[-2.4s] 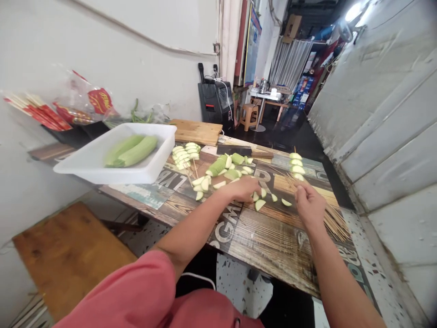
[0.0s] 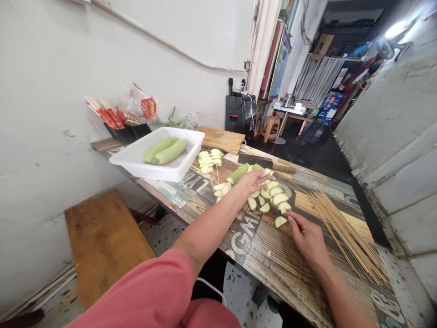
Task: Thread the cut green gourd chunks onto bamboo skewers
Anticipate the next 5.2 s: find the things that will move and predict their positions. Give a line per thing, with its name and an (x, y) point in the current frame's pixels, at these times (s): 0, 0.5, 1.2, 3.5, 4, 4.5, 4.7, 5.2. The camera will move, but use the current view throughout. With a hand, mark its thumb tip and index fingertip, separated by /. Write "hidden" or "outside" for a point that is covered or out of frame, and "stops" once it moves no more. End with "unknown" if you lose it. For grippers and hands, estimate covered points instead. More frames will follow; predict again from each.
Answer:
bamboo skewer loaded with gourd chunks: (280, 198) (280, 198) (277, 197) (196, 129) (211, 153) (216, 155) stops
green gourd chunk: (272, 185) (272, 185) (272, 185) (194, 126) (210, 149) (214, 152) stops
green gourd chunk: (268, 172) (269, 172) (268, 175) (192, 122) (209, 146) (213, 148) stops
right hand: (290, 219)/(284, 214) (290, 219)/(284, 214) (286, 218)/(281, 214) (193, 140)/(193, 143) (216, 159)/(218, 163) (329, 220)/(332, 228) (328, 225)/(327, 230) (329, 220)/(330, 223)

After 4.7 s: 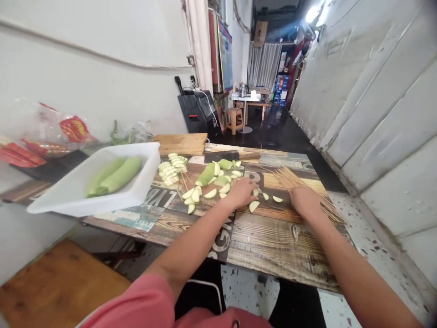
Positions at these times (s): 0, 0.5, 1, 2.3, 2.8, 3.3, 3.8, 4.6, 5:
thin bamboo skewer: (290, 186) (286, 187) (283, 182) (279, 184) (281, 183) (257, 187) (258, 191) stops
left hand: (258, 198)/(259, 190) (259, 194)/(257, 183) (221, 173)/(217, 172) (226, 178)/(223, 172) (222, 177)/(224, 171) (237, 167)/(239, 167) stops
right hand: (293, 193)/(294, 198) (292, 189)/(293, 191) (290, 190)/(288, 187) (286, 192)/(284, 191) (284, 192)/(282, 190) (268, 199)/(262, 192) (266, 202)/(260, 196) stops

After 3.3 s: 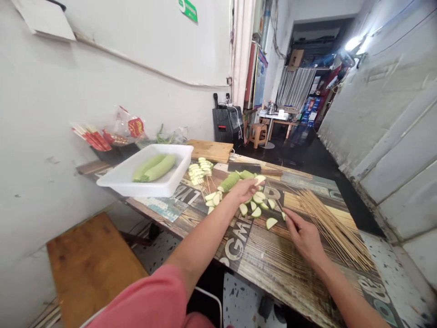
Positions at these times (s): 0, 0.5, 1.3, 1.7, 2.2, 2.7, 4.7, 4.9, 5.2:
thin bamboo skewer: (277, 204) (278, 209) (277, 209) (277, 208) (279, 208) (263, 202) (289, 201) stops
large half-moon gourd chunk: (259, 180) (262, 184) (262, 184) (263, 184) (268, 187) (257, 180) (288, 198) stops
left hand: (259, 180)/(261, 181) (259, 182)/(262, 182) (261, 182)/(262, 182) (261, 183)/(263, 182) (266, 184)/(268, 185) (255, 177)/(257, 178) (244, 196)/(241, 193) (243, 207)/(242, 199) (255, 211)/(251, 205)
right hand: (287, 219)/(281, 210) (285, 221)/(279, 214) (285, 221)/(279, 213) (285, 221)/(279, 213) (284, 219)/(279, 213) (266, 208)/(263, 209) (287, 201)/(284, 204) stops

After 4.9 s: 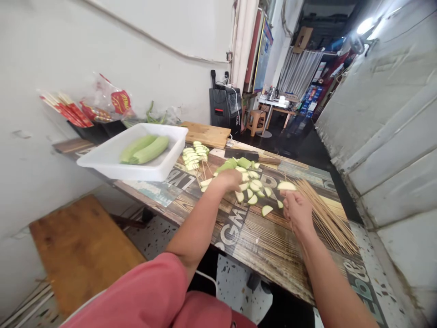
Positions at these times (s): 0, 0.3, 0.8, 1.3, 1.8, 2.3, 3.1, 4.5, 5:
thin bamboo skewer: (287, 190) (287, 190) (287, 191) (263, 197) (264, 197) (264, 197) (263, 197) (263, 196) (267, 192)
large half-moon gourd chunk: (287, 186) (288, 186) (286, 187) (263, 198) (264, 198) (264, 198) (263, 198) (263, 197) (267, 195)
green gourd chunk: hidden hidden hidden (252, 164) (251, 165) (253, 166) hidden (255, 169) (264, 177)
left hand: (240, 194)/(239, 186) (253, 198)/(249, 193) (257, 197)/(256, 196) (250, 165)/(250, 164) (248, 164)/(248, 164) (251, 163)/(250, 164) unknown
right hand: (286, 190)/(282, 193) (286, 191)/(283, 194) (285, 191)/(282, 194) (265, 204)/(261, 208) (266, 205)/(261, 209) (265, 204)/(261, 208) (264, 204)/(260, 208) (264, 203)/(260, 208) (267, 201)/(263, 205)

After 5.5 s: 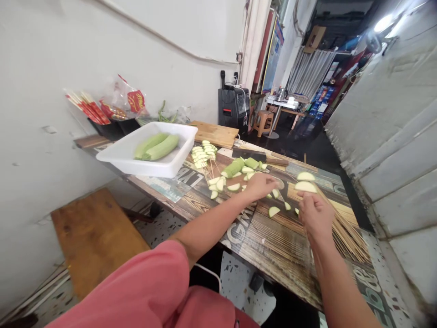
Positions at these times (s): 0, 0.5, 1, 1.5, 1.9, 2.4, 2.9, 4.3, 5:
thin bamboo skewer: (305, 183) (303, 184) (270, 196) (270, 195) (270, 195) (270, 195) (270, 194) (290, 186) (269, 192)
large half-moon gourd chunk: (305, 187) (303, 188) (271, 200) (271, 200) (271, 200) (271, 199) (272, 199) (290, 191) (271, 198)
green gourd chunk: (305, 177) (302, 178) (267, 190) (267, 190) (267, 190) (267, 189) (268, 189) (289, 181) (267, 188)
green gourd chunk: (274, 211) (280, 207) (254, 164) (257, 165) (257, 166) (260, 167) (262, 169) (288, 174) (264, 181)
left hand: (283, 184)/(277, 189) (279, 208)/(279, 203) (253, 162)/(253, 164) (256, 162)/(254, 164) (257, 163)/(255, 165) (261, 164)/(258, 166) (263, 166)/(261, 168) (254, 194)/(251, 186) (255, 163)/(256, 165)
right hand: (304, 194)/(296, 194) (302, 194)/(296, 195) (272, 206)/(268, 210) (272, 206)/(268, 211) (272, 206)/(268, 210) (273, 205)/(268, 210) (273, 204)/(268, 210) (290, 197)/(284, 199) (273, 204)/(270, 210)

